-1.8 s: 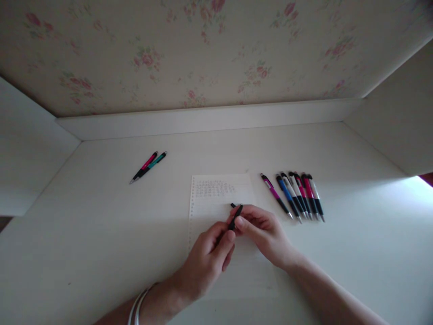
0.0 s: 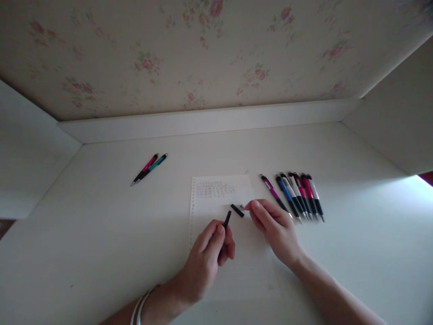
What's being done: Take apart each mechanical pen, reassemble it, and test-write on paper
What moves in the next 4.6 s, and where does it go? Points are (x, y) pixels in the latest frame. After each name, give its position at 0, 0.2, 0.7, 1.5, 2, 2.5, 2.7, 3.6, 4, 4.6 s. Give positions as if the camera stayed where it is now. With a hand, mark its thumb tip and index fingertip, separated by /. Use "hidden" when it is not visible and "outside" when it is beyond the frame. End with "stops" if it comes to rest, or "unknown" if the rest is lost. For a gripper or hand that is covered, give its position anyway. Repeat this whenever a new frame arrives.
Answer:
teal pen: (224, 227) (228, 233) (232, 236) (234, 240) (232, 236) (233, 236) (234, 236) (227, 228) (227, 225) (233, 231)
black inner pen barrel: (227, 218) (232, 224) (236, 227) (237, 236) (239, 232) (236, 231) (240, 231) (229, 222) (229, 220) (236, 227)
black rubber grip sleeve: (237, 210) (237, 210) (237, 210) (237, 210) (237, 210) (237, 210) (237, 210) (237, 211) (250, 201) (242, 214)
left hand: (225, 224)/(232, 244) (228, 226)/(233, 252) (234, 233)/(238, 260) (234, 235)/(241, 258) (238, 238)/(243, 247) (236, 237)/(239, 252) (236, 237)/(241, 246) (229, 226)/(231, 244) (230, 226)/(235, 242) (238, 232)/(239, 246)
right hand: (251, 203)/(244, 211) (237, 222)/(228, 225) (238, 228)/(227, 224) (241, 229)/(230, 228) (238, 237)/(238, 240) (239, 241)/(232, 230) (236, 239)/(239, 245) (238, 215)/(232, 209) (253, 206)/(243, 193) (245, 213)/(242, 203)

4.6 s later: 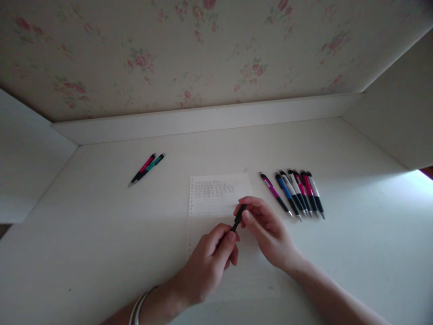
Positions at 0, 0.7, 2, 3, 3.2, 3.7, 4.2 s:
black rubber grip sleeve: (240, 214) (230, 224) (236, 227) (236, 232) (235, 233) (234, 229) (249, 218)
silver pen tip cone: (241, 204) (242, 203) (242, 217) (240, 225) (239, 229) (238, 222) (256, 207)
left hand: (237, 232)/(239, 245) (228, 228)/(236, 228) (235, 230)/(241, 235) (237, 234)/(243, 239) (236, 233)/(242, 238) (235, 232)/(242, 242) (234, 229)/(242, 250)
right hand: (244, 213)/(240, 202) (243, 206)/(238, 205) (244, 219)/(241, 203) (242, 223)/(235, 222) (238, 227)/(239, 231) (238, 224)/(229, 220) (256, 204)/(253, 205)

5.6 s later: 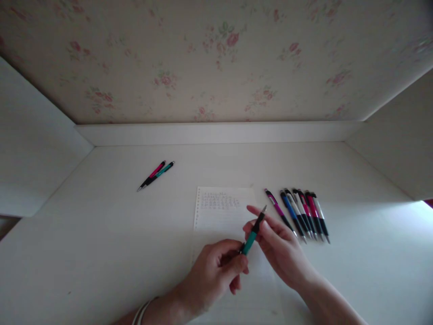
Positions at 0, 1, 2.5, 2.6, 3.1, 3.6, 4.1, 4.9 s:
teal pen: (250, 241) (249, 239) (258, 205) (259, 206) (260, 206) (270, 217) (254, 252) (268, 211)
black rubber grip sleeve: (258, 222) (253, 216) (241, 206) (241, 207) (243, 207) (246, 201) (248, 220) hidden
silver pen tip cone: (265, 209) (257, 204) (232, 209) (232, 208) (234, 209) (242, 197) (249, 212) hidden
left hand: (253, 259)/(251, 264) (251, 272)/(252, 258) (262, 291)/(264, 295) (261, 292)/(263, 295) (263, 294)/(265, 296) (265, 290)/(262, 283) (264, 300)/(264, 295) (196, 203)/(199, 206)
right hand: (263, 219)/(250, 213) (254, 219)/(254, 206) (237, 200)/(237, 209) (238, 200)/(237, 209) (239, 201)/(239, 209) (245, 195)/(240, 197) (236, 227)/(244, 237) (271, 214)/(269, 202)

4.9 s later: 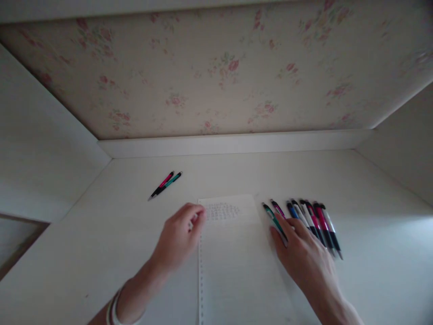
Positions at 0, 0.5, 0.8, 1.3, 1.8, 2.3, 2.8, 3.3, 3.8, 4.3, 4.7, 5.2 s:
pink pen: (162, 184) (168, 183) (162, 177) (228, 240) (230, 240) (236, 250) (239, 268) (243, 269) (233, 271) (237, 265) stops
black rubber grip sleeve: (156, 191) (156, 186) (157, 183) (243, 255) (244, 243) (252, 248) (250, 261) (250, 266) (245, 257) stops
silver pen tip cone: (150, 198) (178, 216) (201, 230) (256, 266) (256, 244) hidden hidden hidden (253, 249) (253, 251) (251, 253) (255, 251)
left hand: (203, 213)/(206, 216) (166, 185)/(164, 189) (161, 178)/(162, 181) (235, 243)/(230, 233) (233, 242)/(227, 235) (238, 254)/(238, 247) (253, 277)/(253, 263) (248, 269)/(238, 289) (243, 256)/(247, 271) (243, 256)/(241, 284) (244, 260)/(244, 287) (244, 259)/(248, 283)
right hand: (278, 226)/(276, 213) (268, 233)/(265, 232) (268, 235)/(262, 233) (257, 240)/(249, 240) (261, 234)/(247, 242) (258, 234)/(265, 261) (253, 241)/(272, 265) (252, 249)/(269, 274) (254, 252)/(250, 252) (253, 251)/(247, 253) (249, 251)/(248, 257) (256, 250)/(246, 239)

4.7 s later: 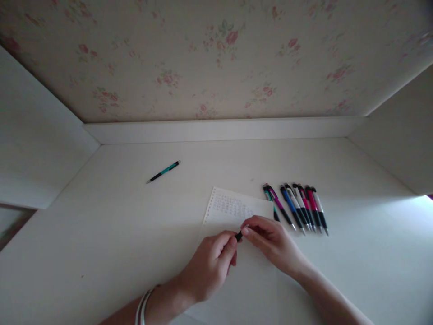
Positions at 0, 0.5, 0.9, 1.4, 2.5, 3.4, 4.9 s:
pink pen: (233, 240) (234, 242) (226, 231) (224, 229) (227, 238) (230, 240) (225, 235)
black rubber grip sleeve: (239, 236) (240, 235) (230, 223) (228, 223) (231, 231) (257, 218) (227, 222)
silver pen tip cone: (244, 231) (248, 228) hidden hidden hidden (240, 220) (240, 220)
lined sheet of paper: (235, 247) (235, 247) (235, 247) (238, 230) stops
left hand: (238, 237)/(236, 261) (238, 236)/(240, 257) (229, 226)/(234, 237) (226, 227)/(233, 236) (228, 236)/(234, 250) (230, 236)/(238, 251) (232, 234)/(229, 251)
right hand: (243, 229)/(241, 235) (249, 227)/(240, 218) (247, 232)/(245, 240) (247, 225)/(240, 221) (246, 220)/(247, 229) (257, 210)/(254, 218) (237, 232)/(231, 239)

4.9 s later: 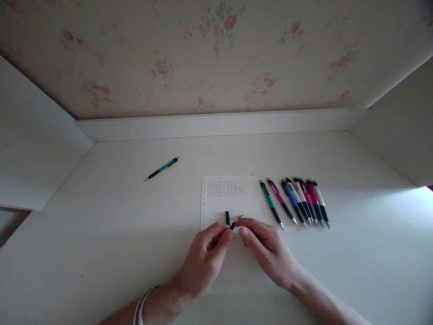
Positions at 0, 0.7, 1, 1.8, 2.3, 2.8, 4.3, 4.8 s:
pink pen: (226, 232) (234, 243) (239, 242) stops
left hand: (234, 231)/(231, 247) (246, 242)/(244, 248) (248, 245)/(243, 250) (239, 235)/(245, 254) (240, 234)/(245, 254) stops
right hand: (239, 229)/(233, 235) (242, 224)/(241, 240) (242, 224)/(243, 241) (250, 221)/(246, 205) (248, 227)/(244, 204) (249, 224)/(247, 203) stops

